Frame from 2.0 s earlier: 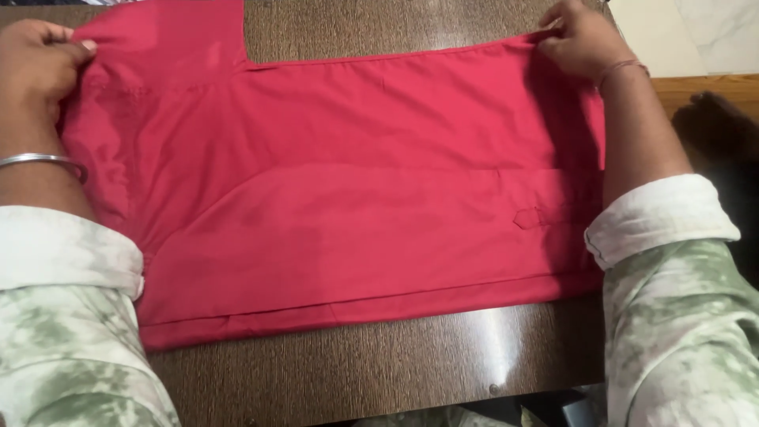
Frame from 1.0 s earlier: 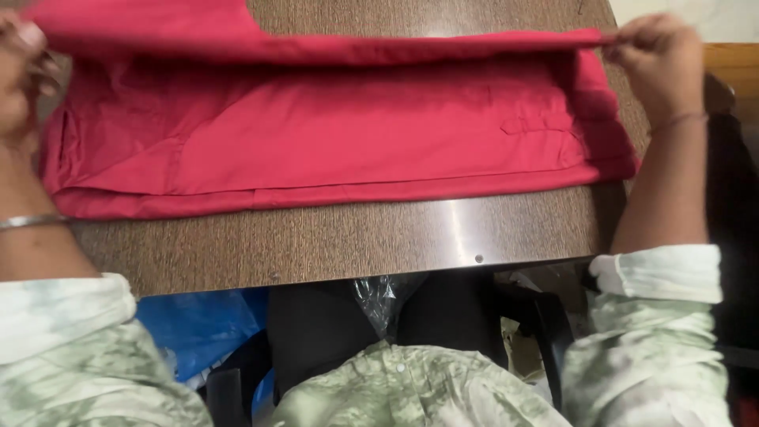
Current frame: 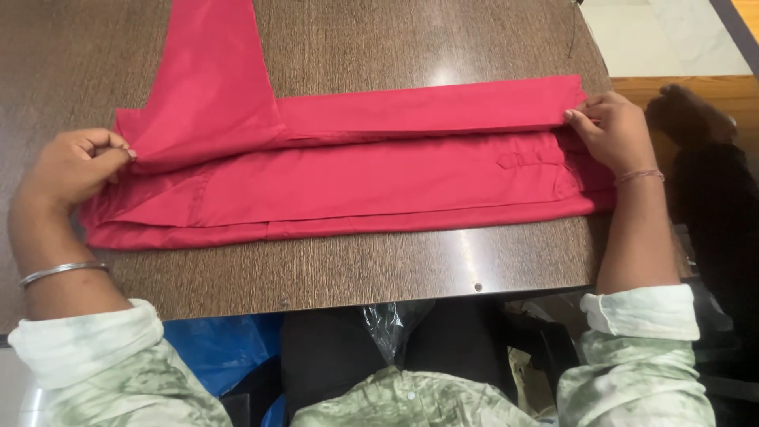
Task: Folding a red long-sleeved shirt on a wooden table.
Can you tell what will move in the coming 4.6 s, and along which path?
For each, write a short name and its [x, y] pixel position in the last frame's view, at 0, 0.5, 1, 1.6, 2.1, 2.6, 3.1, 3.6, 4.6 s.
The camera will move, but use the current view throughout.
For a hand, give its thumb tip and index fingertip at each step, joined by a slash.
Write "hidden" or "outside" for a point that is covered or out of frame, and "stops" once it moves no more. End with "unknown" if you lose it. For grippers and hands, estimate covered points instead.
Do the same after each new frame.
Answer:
left hand: [127, 154]/[131, 159] [139, 148]/[142, 169] [137, 126]/[126, 134] [143, 135]/[137, 114] [150, 136]/[138, 110] [156, 137]/[141, 110] [156, 138]/[142, 109] [157, 141]/[156, 110] [146, 142]/[149, 112]
right hand: [567, 114]/[578, 115] [566, 121]/[570, 116] [571, 122]/[572, 99] [508, 120]/[520, 77] [502, 130]/[510, 93] [502, 130]/[510, 92] [438, 99]/[441, 73] [342, 134]/[334, 94] [418, 123]/[417, 85]

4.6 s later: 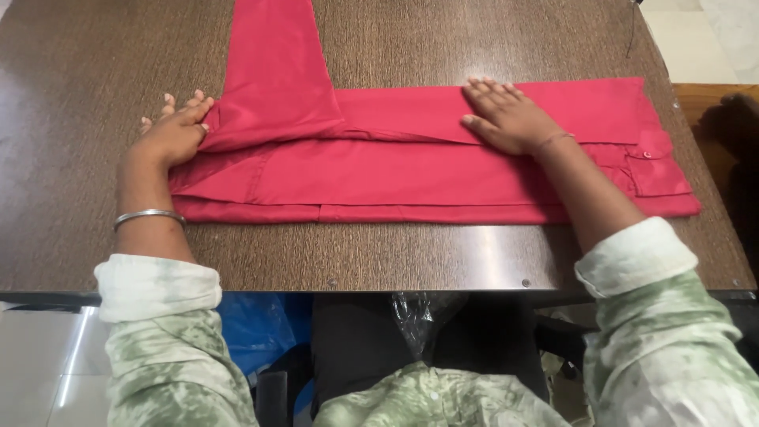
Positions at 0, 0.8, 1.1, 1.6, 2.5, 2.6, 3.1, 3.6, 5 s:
red long-sleeved shirt: [415, 149] [415, 149] [415, 149] [415, 149] [415, 149] [415, 149] [415, 149] [412, 130] [407, 139]
left hand: [207, 127]/[211, 99] [204, 122]/[210, 96] [204, 119]/[210, 93] [205, 119]/[212, 93] [244, 60]/[230, 54] [250, 66]/[229, 57] [244, 72]/[221, 73] [244, 77]/[226, 69] [236, 63]/[224, 34]
right hand: [466, 120]/[467, 83] [570, 89]/[592, 61] [564, 87]/[590, 59] [558, 88]/[582, 63] [553, 81]/[578, 56] [554, 83]/[579, 57] [559, 85]/[585, 59] [560, 88]/[586, 61] [562, 93]/[588, 68]

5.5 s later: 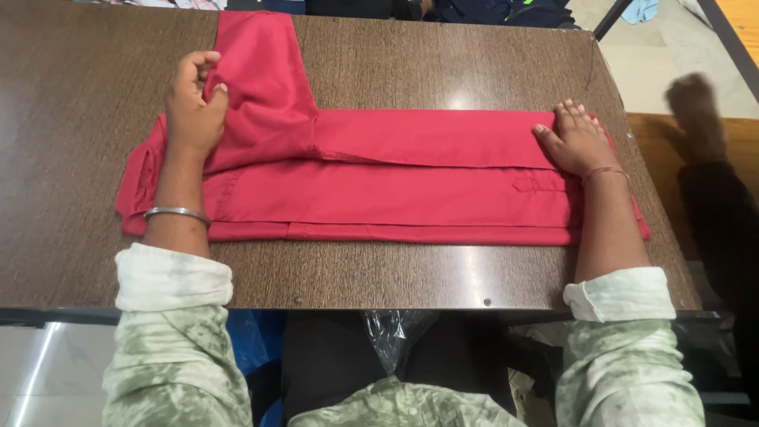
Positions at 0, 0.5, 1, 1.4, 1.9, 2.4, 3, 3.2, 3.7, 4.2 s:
left hand: [222, 86]/[215, 57] [208, 82]/[203, 56] [204, 79]/[189, 59] [178, 140]/[159, 118] [191, 218]/[182, 202] [240, 115]/[228, 111] [213, 112]/[191, 108] [217, 114]/[199, 111] [216, 108]/[209, 101] [224, 99]/[222, 84]

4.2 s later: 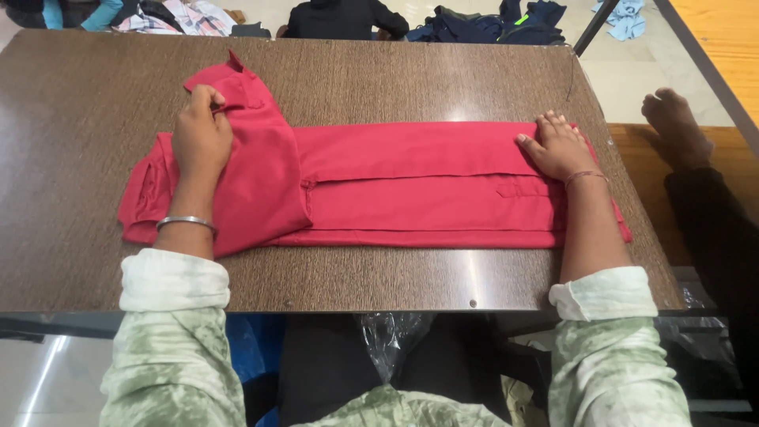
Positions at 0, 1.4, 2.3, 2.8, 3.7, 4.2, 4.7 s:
left hand: [218, 111]/[216, 97] [376, 213]/[413, 211] [380, 208]/[418, 205] [373, 187]/[403, 173] [305, 319]/[316, 318] [245, 291]/[249, 259] [226, 154]/[217, 135]
right hand: [520, 136]/[542, 113] [419, 202]/[412, 182] [452, 185]/[466, 163] [485, 166]/[503, 141] [606, 241]/[623, 233] unknown

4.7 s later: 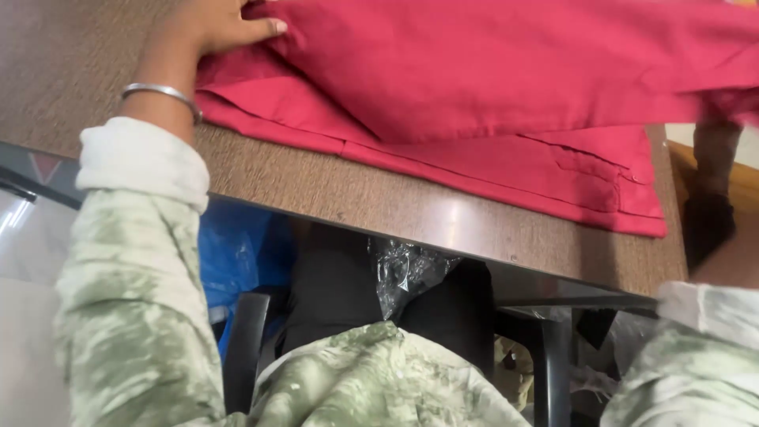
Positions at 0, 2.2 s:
red long-sleeved shirt: [433, 101] [422, 88]

